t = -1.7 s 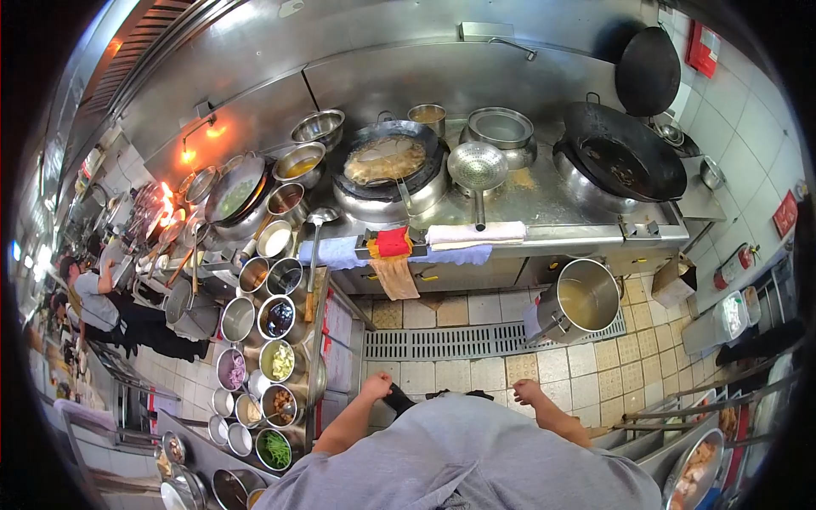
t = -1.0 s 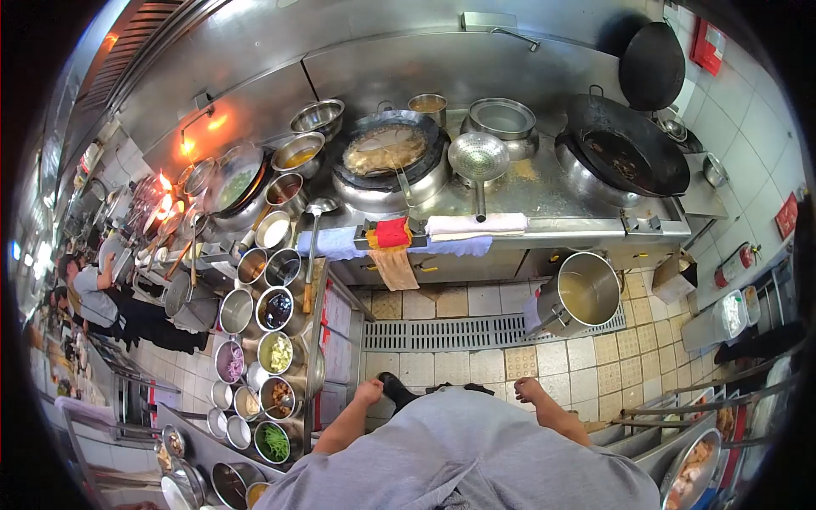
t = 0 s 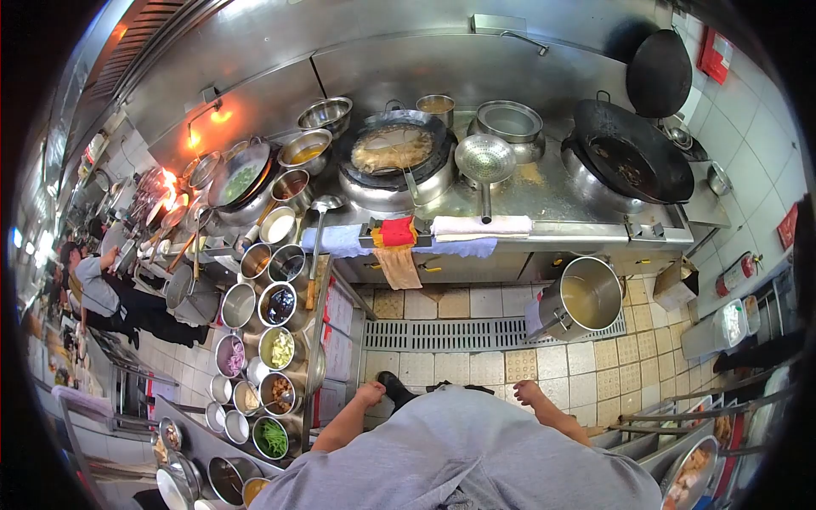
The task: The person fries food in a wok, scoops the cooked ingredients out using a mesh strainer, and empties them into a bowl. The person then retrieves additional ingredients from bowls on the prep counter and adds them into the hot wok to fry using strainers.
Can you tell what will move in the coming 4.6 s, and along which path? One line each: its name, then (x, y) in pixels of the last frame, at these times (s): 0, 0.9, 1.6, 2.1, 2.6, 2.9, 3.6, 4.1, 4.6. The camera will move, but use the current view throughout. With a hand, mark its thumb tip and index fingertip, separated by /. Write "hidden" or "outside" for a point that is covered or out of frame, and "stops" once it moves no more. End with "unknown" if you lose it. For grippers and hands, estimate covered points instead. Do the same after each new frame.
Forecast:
left hand: (385, 390)/(383, 393) (374, 391)/(371, 389) (372, 388)/(368, 385) (362, 383)/(361, 378) (361, 393)/(360, 392) (371, 393)/(367, 393) (375, 387)/(373, 388) (374, 392)/(374, 394) (363, 397)/(364, 397)

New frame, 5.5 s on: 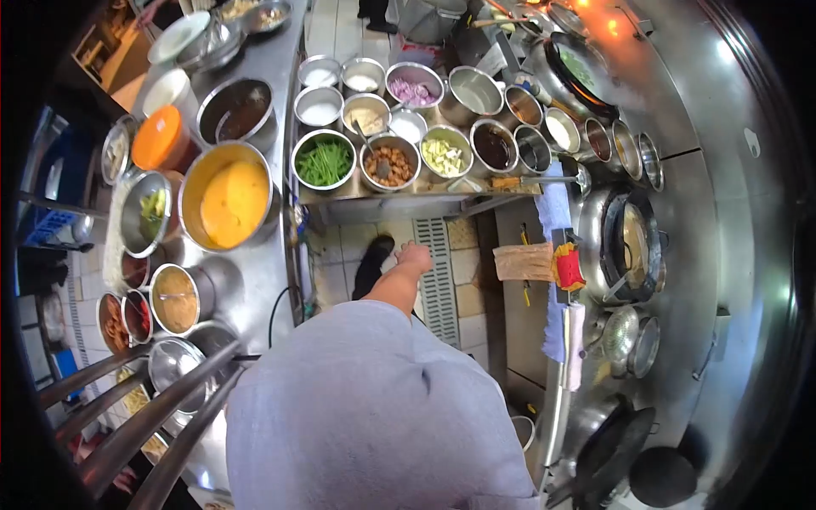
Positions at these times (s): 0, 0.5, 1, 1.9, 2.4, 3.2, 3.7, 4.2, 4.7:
left hand: (422, 261)/(421, 256) (445, 277)/(443, 274) (441, 279)/(439, 276) (433, 268)/(431, 268) (370, 244)/(368, 242) (377, 258)/(381, 259) (370, 247)/(372, 250) (380, 251)/(382, 254) (375, 251)/(374, 253)

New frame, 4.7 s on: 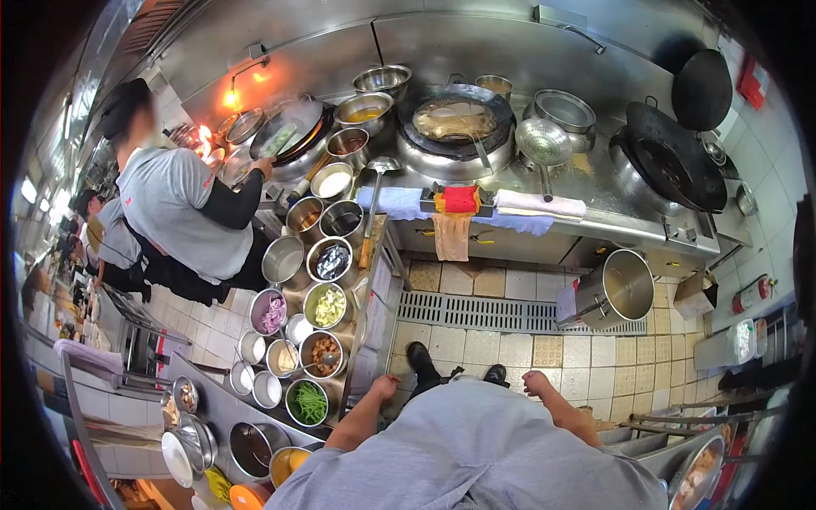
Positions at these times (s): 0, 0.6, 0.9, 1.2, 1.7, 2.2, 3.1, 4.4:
long-handled wire mesh strainer: (465, 124) (465, 124) (465, 124) (465, 124) (465, 124) (465, 124) (465, 124) (494, 97)
left hand: (396, 382)/(399, 382) (392, 381)/(395, 379) (393, 384)/(399, 381) (393, 383)/(399, 380) (403, 377)/(405, 376) (395, 384)/(395, 382) (399, 383)/(401, 383) (399, 362)/(400, 364)
right hand: (524, 378)/(520, 380) (525, 379)/(522, 380) (526, 378)/(522, 378) (519, 374)/(517, 376) (429, 491)/(408, 481) (449, 495)/(448, 474) (458, 439)/(437, 432) (507, 130)/(506, 132)

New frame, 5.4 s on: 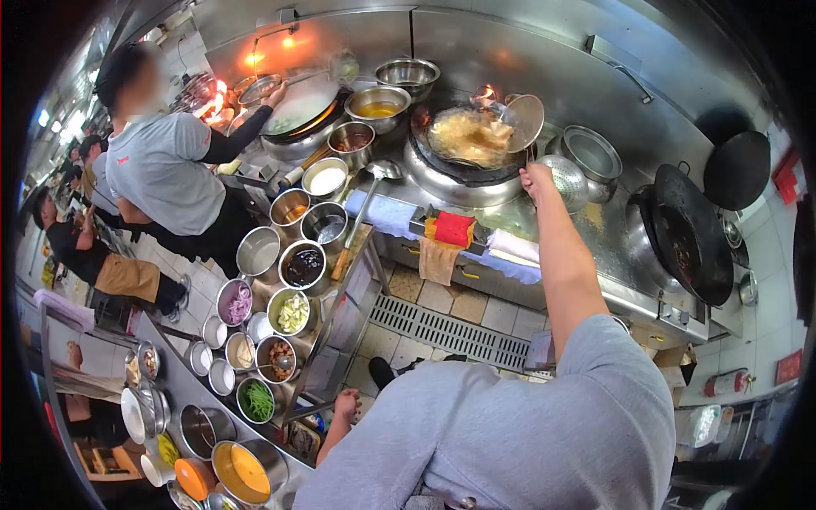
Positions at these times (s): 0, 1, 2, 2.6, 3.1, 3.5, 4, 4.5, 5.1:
long-handled wire mesh strainer: (523, 126) (500, 107) (522, 121) (498, 141) (531, 135) (532, 135) (526, 126) (566, 112) (602, 123)
right hand: (530, 169)/(530, 166) (518, 160)/(515, 158) (535, 179)/(535, 168) (497, 177)/(493, 174) (528, 180)/(527, 176) (529, 182)/(530, 177) (535, 189)/(538, 176) (561, 183)/(565, 173) (605, 198)/(607, 187)

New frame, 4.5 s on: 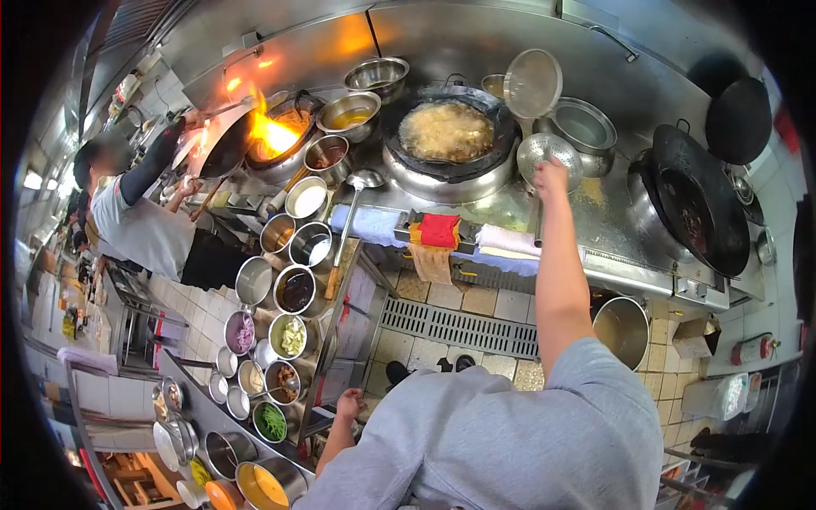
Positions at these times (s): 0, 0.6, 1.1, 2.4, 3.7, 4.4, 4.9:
long-handled wire mesh strainer: (533, 88) (578, 95) (502, 105) (612, 145) (468, 120) (468, 111) (489, 101)
left hand: (360, 397)/(361, 392) (356, 405)/(360, 402) (364, 406)/(367, 405) (361, 423)/(364, 423) (350, 406)/(352, 405) (367, 411)/(367, 406) (372, 409)/(371, 404)
right hand: (543, 167)/(547, 155) (594, 177)/(596, 164) (493, 160)/(495, 148) (605, 190)/(611, 187) (507, 160)/(502, 156) (494, 159)/(496, 157) (518, 155)/(516, 147)

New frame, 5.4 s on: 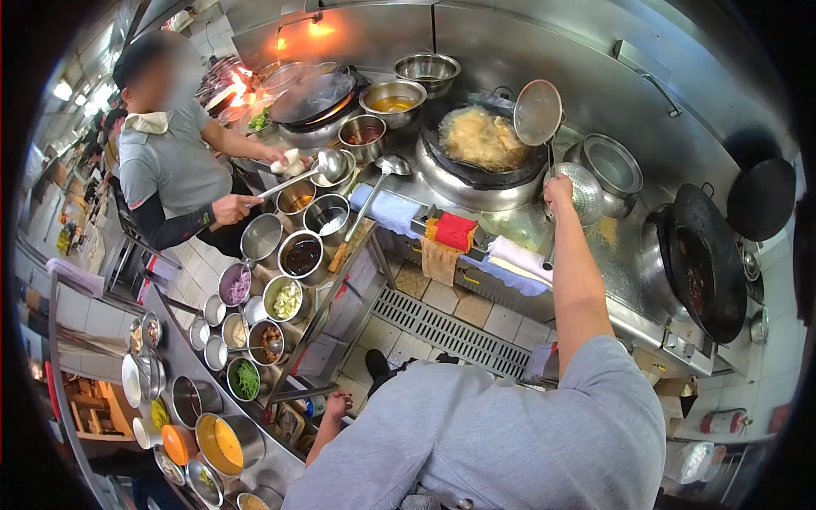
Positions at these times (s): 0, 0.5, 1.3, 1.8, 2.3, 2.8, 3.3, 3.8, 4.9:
long-handled wire mesh strainer: (538, 116) (533, 114) (514, 129) (589, 149) (572, 214) stops
left hand: (347, 398)/(348, 393) (348, 398)/(351, 393) (342, 396)/(345, 392) (346, 388)/(350, 384) (343, 378)/(348, 378) (345, 366)/(347, 366) (335, 390)/(339, 388) (363, 345)/(367, 347) (406, 259)/(408, 268)
right hand: (550, 182)/(552, 172) (566, 200)/(568, 191) (559, 215)/(558, 204) (572, 243)/(582, 230) (532, 335)/(544, 323) (440, 427)/(438, 420) (458, 435)/(457, 429) (458, 439)/(459, 436) (459, 440)/(458, 437)

